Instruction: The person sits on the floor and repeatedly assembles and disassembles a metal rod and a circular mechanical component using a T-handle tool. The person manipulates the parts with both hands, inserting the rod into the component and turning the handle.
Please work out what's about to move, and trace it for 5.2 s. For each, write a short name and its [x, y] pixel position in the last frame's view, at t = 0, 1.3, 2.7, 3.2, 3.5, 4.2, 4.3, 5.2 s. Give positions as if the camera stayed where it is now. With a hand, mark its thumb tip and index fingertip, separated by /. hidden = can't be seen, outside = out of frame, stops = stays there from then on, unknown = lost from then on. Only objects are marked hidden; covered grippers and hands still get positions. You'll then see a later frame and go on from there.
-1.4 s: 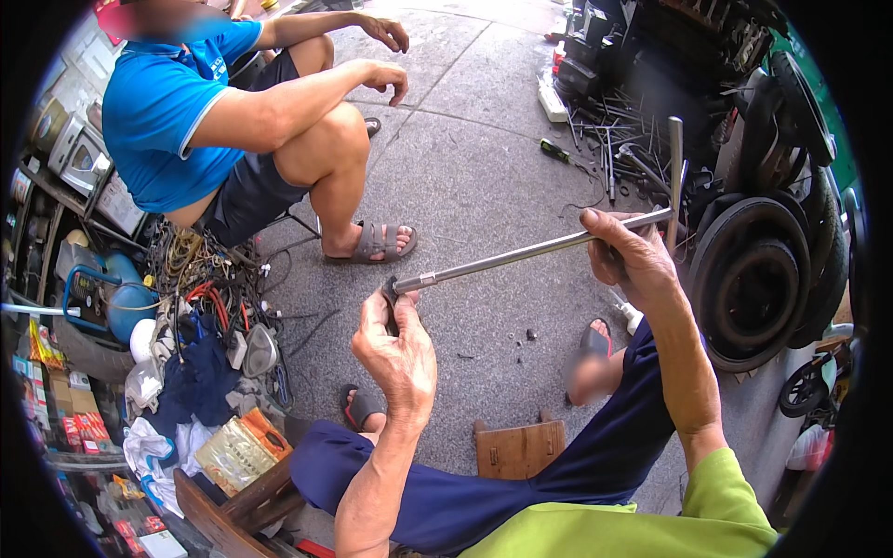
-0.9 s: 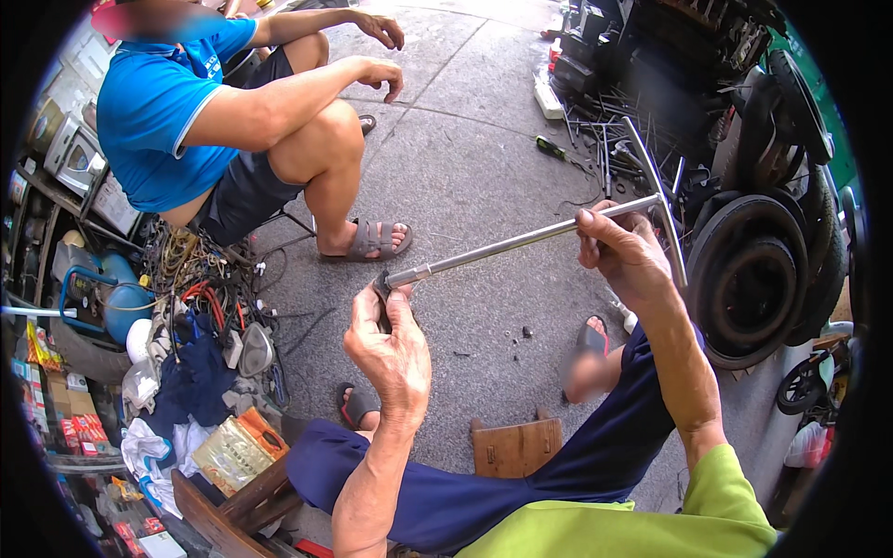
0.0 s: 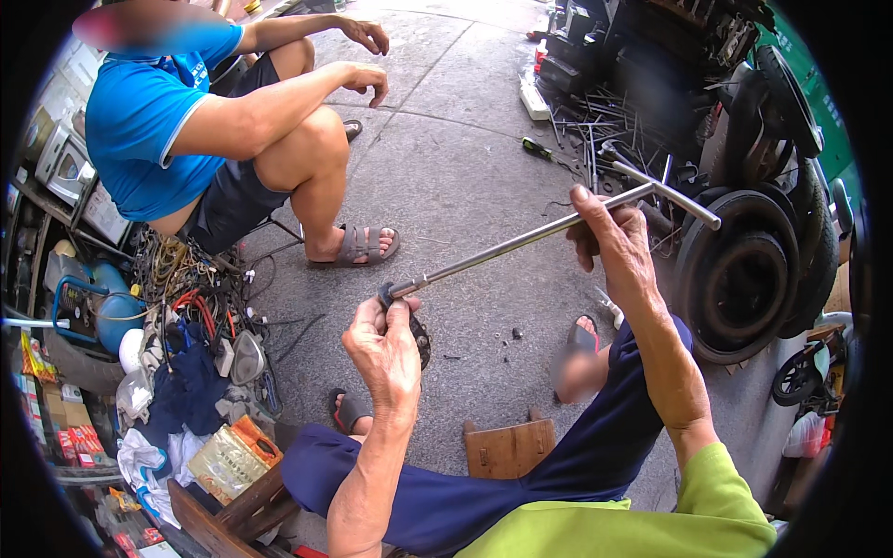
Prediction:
metal T-handle socket wrench: [530, 237] [528, 234] [557, 234] [560, 237] [556, 249] [556, 246] [556, 248] [550, 244]
right hand: [578, 194]/[575, 232] [583, 205]/[571, 213] [589, 201]/[585, 226] [602, 197]/[581, 217] [579, 212]/[592, 251] [589, 228]/[594, 233] [594, 205]/[593, 238] [587, 227]/[588, 232]

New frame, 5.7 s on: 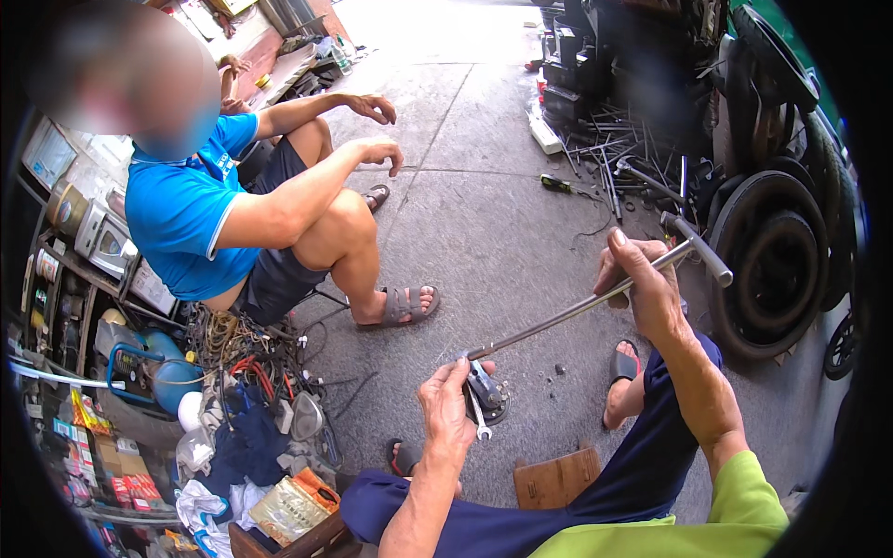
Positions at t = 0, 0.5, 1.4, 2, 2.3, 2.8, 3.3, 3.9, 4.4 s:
metal T-handle socket wrench: [586, 304] [576, 302] [583, 284] [609, 287] [561, 338] [533, 358] [542, 363] [530, 374] [558, 370]
round black horn with mounting bracket: [483, 395] [474, 388] [490, 400] [484, 394] [501, 397] [503, 414] stops
small silver spanner: [476, 407] [468, 402] [480, 415] [472, 412] [486, 408] [485, 420] stops
left hand: [463, 358]/[477, 360] [451, 354]/[462, 352] [465, 359]/[480, 360] [450, 354]/[467, 352] [478, 356]/[493, 356] [476, 372]/[486, 366] [482, 368]/[497, 370] [482, 375]/[494, 371] [479, 367]/[503, 368]
right hand: [617, 230]/[601, 288] [579, 274]/[605, 300] [611, 263]/[596, 262] [634, 205]/[622, 236] [512, 331]/[512, 322] [486, 378]/[498, 370] [494, 371]/[502, 375] [496, 389]/[498, 376] [527, 345]/[517, 345]

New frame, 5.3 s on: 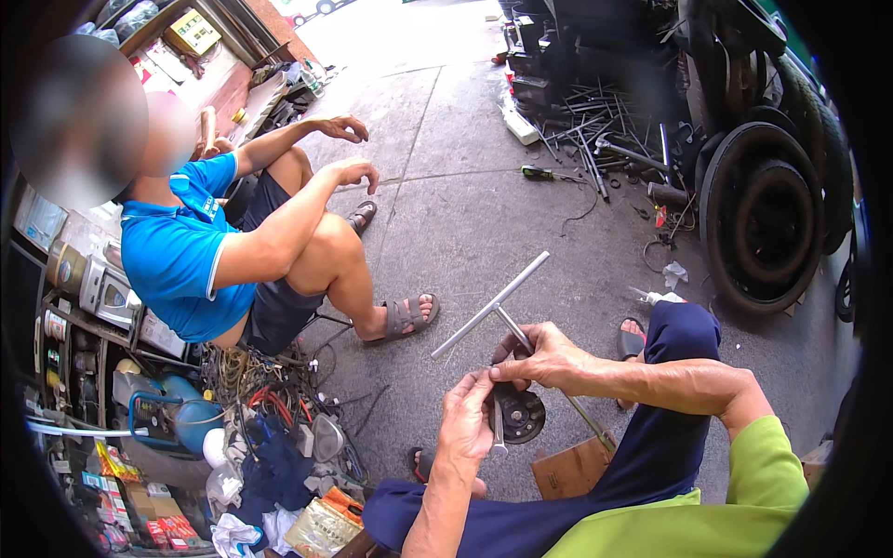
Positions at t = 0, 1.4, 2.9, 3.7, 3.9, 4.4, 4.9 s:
metal T-handle socket wrench: [541, 360] [546, 364] [540, 344] [567, 351] [585, 334] [644, 293] [680, 296]
round black horn with mounting bracket: [515, 413] [499, 389] [485, 374] [508, 353] [533, 303] [601, 232] [674, 265]
small silver spanner: [498, 423] [490, 404] [481, 403] [457, 424] [461, 413] [520, 443] [474, 369]
left hand: [488, 374]/[499, 371] [468, 366]/[468, 351] [433, 359]/[443, 339] [441, 364]/[447, 358] [461, 378]/[458, 365] [523, 396]/[526, 399] [479, 330]/[480, 333]
right hand: [492, 373]/[502, 369] [489, 373]/[506, 357] [501, 396]/[488, 361] [515, 348]/[516, 345] [538, 284]/[578, 305] [615, 213]/[622, 245] [693, 243]/[671, 275]

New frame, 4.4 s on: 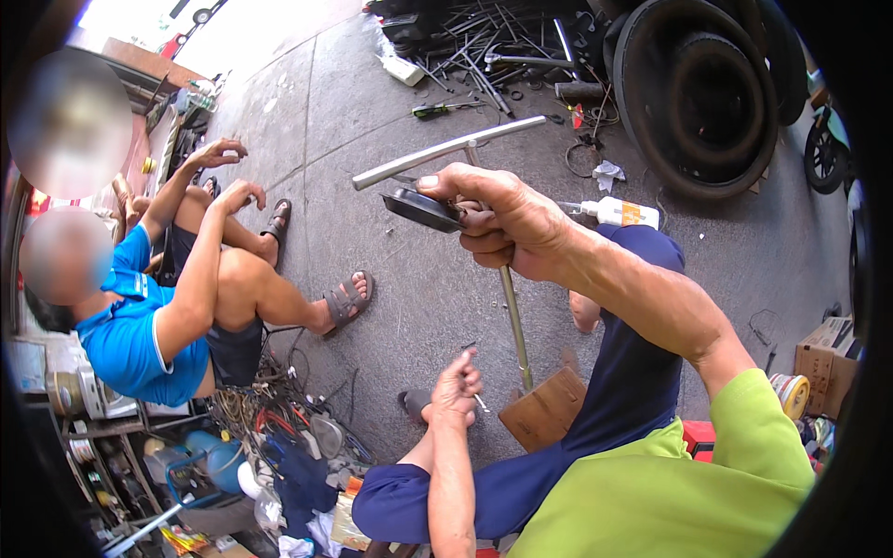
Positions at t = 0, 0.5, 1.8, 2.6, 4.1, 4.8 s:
metal T-handle socket wrench: [502, 265] [577, 237] [518, 228] [460, 301] [436, 282] [466, 279]
round black horn with mounting bracket: [423, 211] [564, 197] [477, 214] [380, 309] [393, 325] [428, 315]
small silver spanner: [479, 400] [423, 332] hidden hidden [381, 364] hidden
left hand: [466, 354]/[472, 354] [416, 292]/[418, 295] [439, 271]/[444, 271] [339, 275]/[340, 271] [372, 302]/[378, 294] [415, 301]/[421, 284]
right hand: [432, 181]/[460, 213] [581, 166]/[567, 207] [473, 196]/[484, 217] [389, 335]/[382, 279] [375, 319]/[379, 301] [414, 298]/[403, 287]

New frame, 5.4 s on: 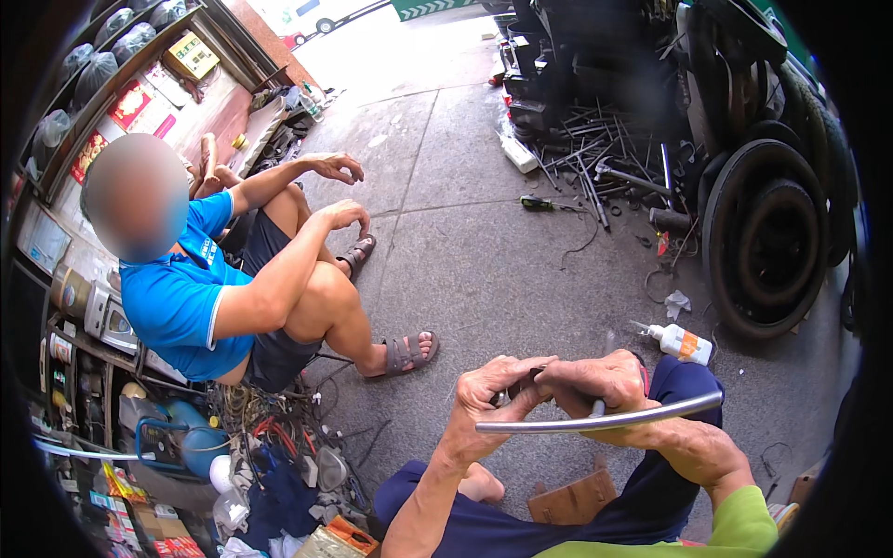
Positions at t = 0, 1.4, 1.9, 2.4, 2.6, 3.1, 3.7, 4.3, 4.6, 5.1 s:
metal T-handle socket wrench: [599, 412] [584, 368] [588, 362] [589, 375] [588, 388] [622, 372] [627, 368] [600, 374] [601, 375] [623, 362]
round black horn with mounting bracket: [527, 386] [528, 426] [535, 420] [527, 412] [529, 413] [542, 420] [552, 431] [538, 429] [537, 426] [535, 414]
left hand: [546, 393]/[551, 357] [529, 384]/[542, 375] [540, 382]/[549, 367] [525, 372]/[535, 362] [527, 372]/[537, 365] [548, 377]/[560, 374] [565, 386]/[574, 382] [549, 389]/[558, 385] [549, 389]/[556, 387] [546, 379]/[547, 367]
right hand: [553, 391]/[543, 371] [531, 371]/[531, 364] [534, 368]/[534, 369] [564, 356]/[548, 359] [571, 353]/[554, 353] [571, 350]/[568, 358] [581, 358]/[575, 349] [556, 381]/[549, 365] [556, 379]/[553, 367] [559, 367]/[557, 350]

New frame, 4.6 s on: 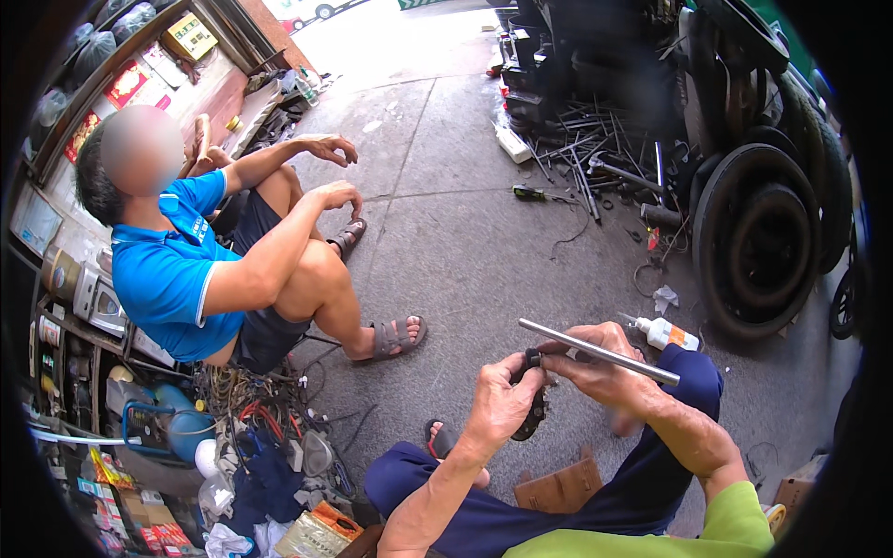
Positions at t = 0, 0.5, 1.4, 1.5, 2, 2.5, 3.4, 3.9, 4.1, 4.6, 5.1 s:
metal T-handle socket wrench: [593, 359] [616, 345] [590, 366] [587, 367] [590, 364] [592, 360] [593, 347] [591, 353] [589, 353] [586, 353] [579, 372]
round black horn with mounting bracket: [529, 409] [527, 396] [521, 392] [521, 393] [525, 401] [520, 404] [528, 405] [529, 405] [530, 402] [525, 405] [494, 374]
left hand: [541, 372]/[548, 370] [539, 361]/[540, 349] [532, 365]/[533, 353] [533, 367]/[535, 355] [541, 364]/[544, 357] [530, 360]/[540, 355] [543, 368]/[550, 367] [546, 366]/[552, 363] [546, 364]/[552, 358] [542, 366]/[547, 361] [474, 332]/[484, 315]
right hand: [549, 360]/[546, 349] [553, 348]/[550, 331] [537, 350]/[544, 359] [538, 349]/[546, 361] [535, 346]/[544, 356] [549, 333]/[541, 345] [547, 344]/[549, 331] [540, 351]/[544, 340] [543, 351]/[547, 338] [535, 351]/[542, 342] [522, 369]/[527, 371]

